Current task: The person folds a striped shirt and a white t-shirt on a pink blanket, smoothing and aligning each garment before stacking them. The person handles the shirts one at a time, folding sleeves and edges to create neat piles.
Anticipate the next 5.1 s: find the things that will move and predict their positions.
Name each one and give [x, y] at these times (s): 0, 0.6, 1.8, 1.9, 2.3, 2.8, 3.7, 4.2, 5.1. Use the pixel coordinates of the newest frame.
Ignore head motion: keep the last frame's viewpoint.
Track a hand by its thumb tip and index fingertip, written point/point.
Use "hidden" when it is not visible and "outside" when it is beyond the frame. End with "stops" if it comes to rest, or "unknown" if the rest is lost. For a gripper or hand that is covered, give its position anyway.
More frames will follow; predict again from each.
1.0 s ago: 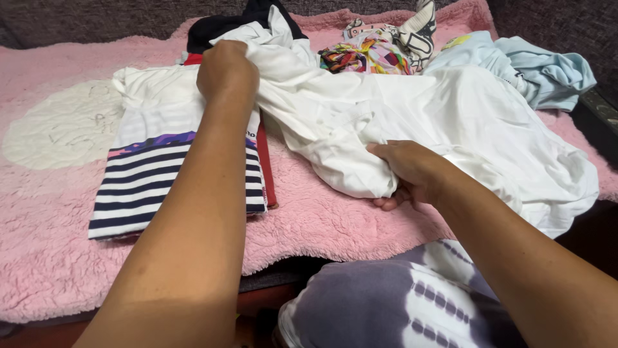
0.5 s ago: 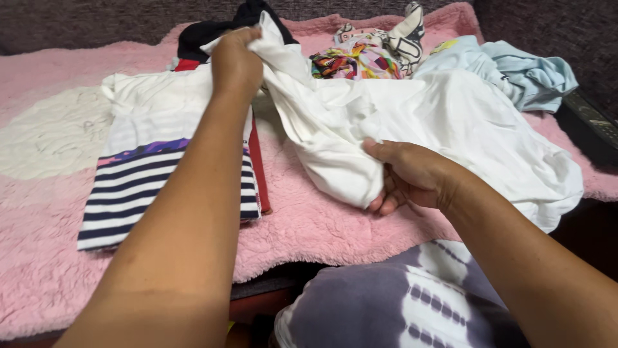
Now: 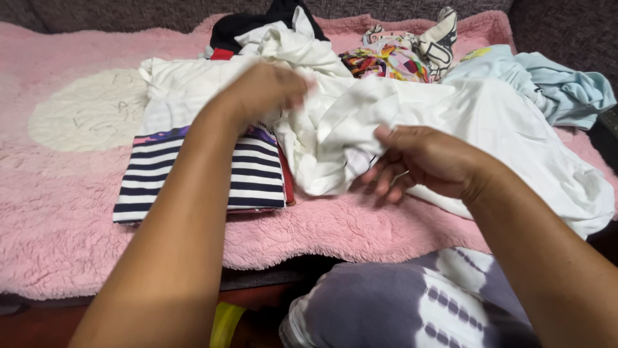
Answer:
white t-shirt with cartoon print: [415, 126] [407, 131] [381, 138] [380, 140] [380, 150] [343, 172] [412, 152] [392, 199] [395, 141]
left hand: [302, 90]/[302, 98] [283, 106]/[286, 110] [155, 121]/[147, 108] [152, 134]/[145, 116] [273, 143]/[270, 154] [281, 96]/[280, 88] [272, 126]/[283, 111] [157, 60]/[197, 63] [183, 105]/[175, 99]
right hand: [382, 128]/[370, 165] [441, 97]/[395, 114] [345, 200]/[326, 225] [341, 203]/[325, 232] [315, 187]/[301, 204] [360, 151]/[356, 128] [292, 182]/[304, 167] [325, 169]/[333, 150] [296, 197]/[291, 197]

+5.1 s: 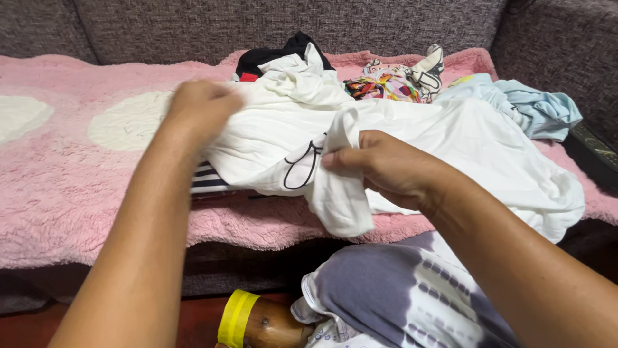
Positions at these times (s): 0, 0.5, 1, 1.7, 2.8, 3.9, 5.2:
white t-shirt with cartoon print: [396, 126] [374, 151] [386, 131] [380, 138] [387, 146] [372, 142] [374, 141]
left hand: [242, 102]/[233, 100] [179, 110]/[184, 110] [263, 142]/[269, 147] [286, 120]/[278, 120] [370, 120]/[381, 114] [491, 204]/[503, 195] [535, 157]/[520, 169]
right hand: [324, 163]/[318, 170] [293, 255]/[271, 249] [305, 141]/[287, 155] [334, 176]/[336, 183] [403, 182]/[404, 171] [542, 208]/[558, 200] [556, 186]/[548, 196]

